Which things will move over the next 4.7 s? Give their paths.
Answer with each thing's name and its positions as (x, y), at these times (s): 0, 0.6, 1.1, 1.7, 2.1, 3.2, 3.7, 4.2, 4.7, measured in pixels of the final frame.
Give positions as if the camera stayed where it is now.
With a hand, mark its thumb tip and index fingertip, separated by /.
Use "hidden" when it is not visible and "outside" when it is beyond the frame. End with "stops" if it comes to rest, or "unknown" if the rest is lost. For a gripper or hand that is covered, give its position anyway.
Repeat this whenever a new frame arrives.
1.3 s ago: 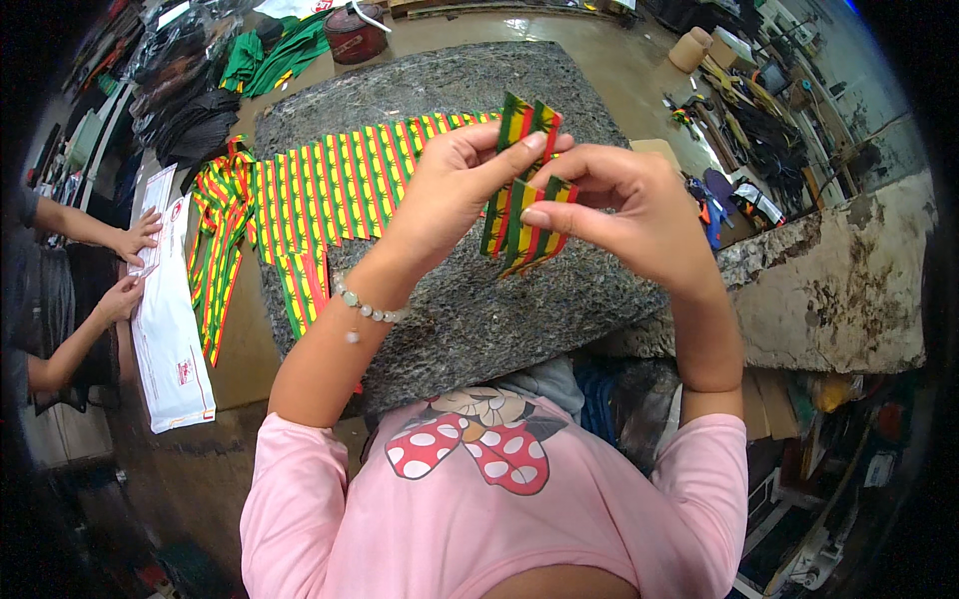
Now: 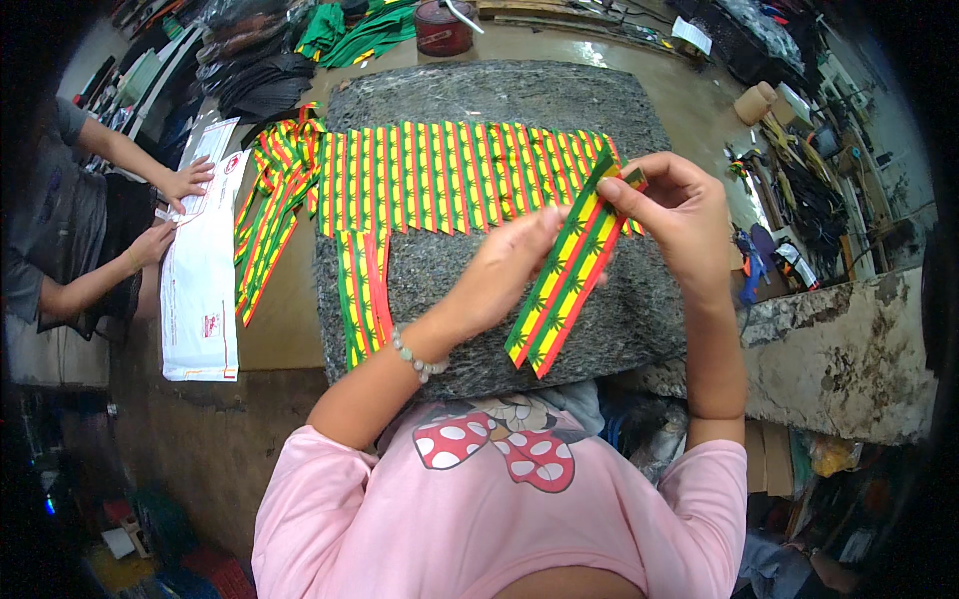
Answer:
green, yellow and red leaf-print fabric strip: (569, 270) (424, 254) (413, 235) (455, 248) (471, 228) (359, 220) (344, 256) (364, 313) (363, 308)
left hand: (570, 226)/(596, 221) (434, 298)/(404, 240) (406, 285)/(360, 227) (451, 252)/(440, 246) (472, 284)/(436, 262) (309, 294)/(325, 283) (332, 336)/(306, 304) (368, 378)/(343, 343) (307, 186)/(310, 171)
right hand: (604, 188)/(613, 182) (430, 208)/(442, 189) (397, 203)/(413, 179) (448, 181)/(469, 163) (486, 149)/(505, 140) (372, 154)/(381, 146) (354, 180)/(364, 169) (352, 258)/(348, 234) (389, 146)/(397, 139)

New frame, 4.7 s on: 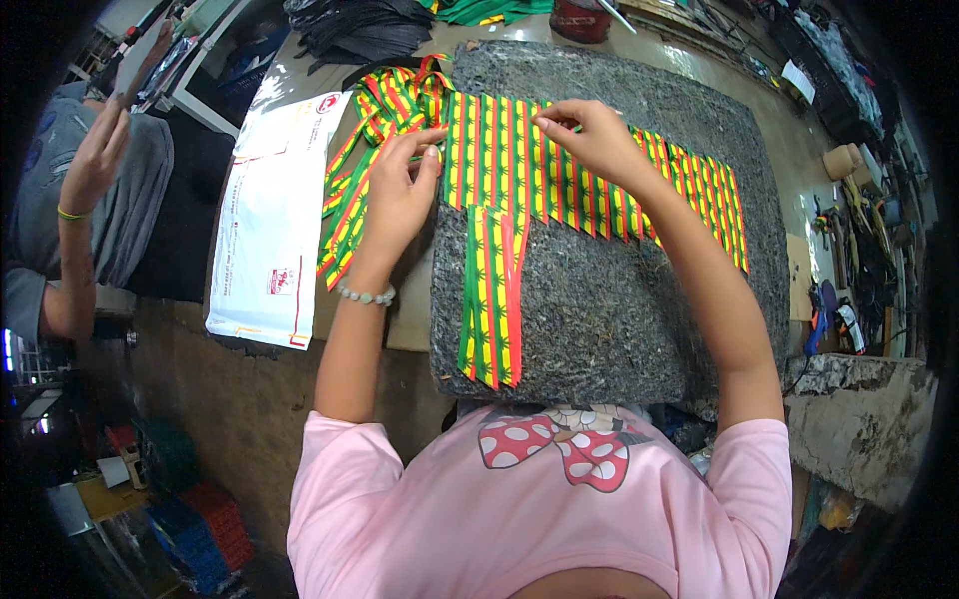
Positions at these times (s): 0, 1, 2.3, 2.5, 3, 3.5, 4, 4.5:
green, yellow and red leaf-print fabric strip: (489, 297) (489, 297) (479, 275) (517, 340) (489, 311) stops
stack of green, yellow and red fabric strips: (501, 299) (501, 299) (486, 278) (517, 343) (494, 311) stops
green, yellow and red leaf-print fabric strip: (463, 150) (453, 148) (326, 109) (293, 122) (369, 108) (395, 110) (405, 117) (409, 116)
left hand: (436, 146)/(438, 130) (443, 139)/(420, 102) (310, 106)/(331, 79) (269, 118)/(280, 90) (349, 100)/(368, 80) (379, 101)/(403, 84) (386, 103)/(408, 85) (394, 97)/(418, 85)
right hand: (534, 125)/(537, 119) (448, 108)/(451, 97) (468, 221)/(460, 206) (489, 261)/(473, 246) (500, 97)/(500, 94) (502, 109)/(510, 102) (493, 106)/(504, 106) (507, 108)/(503, 101)

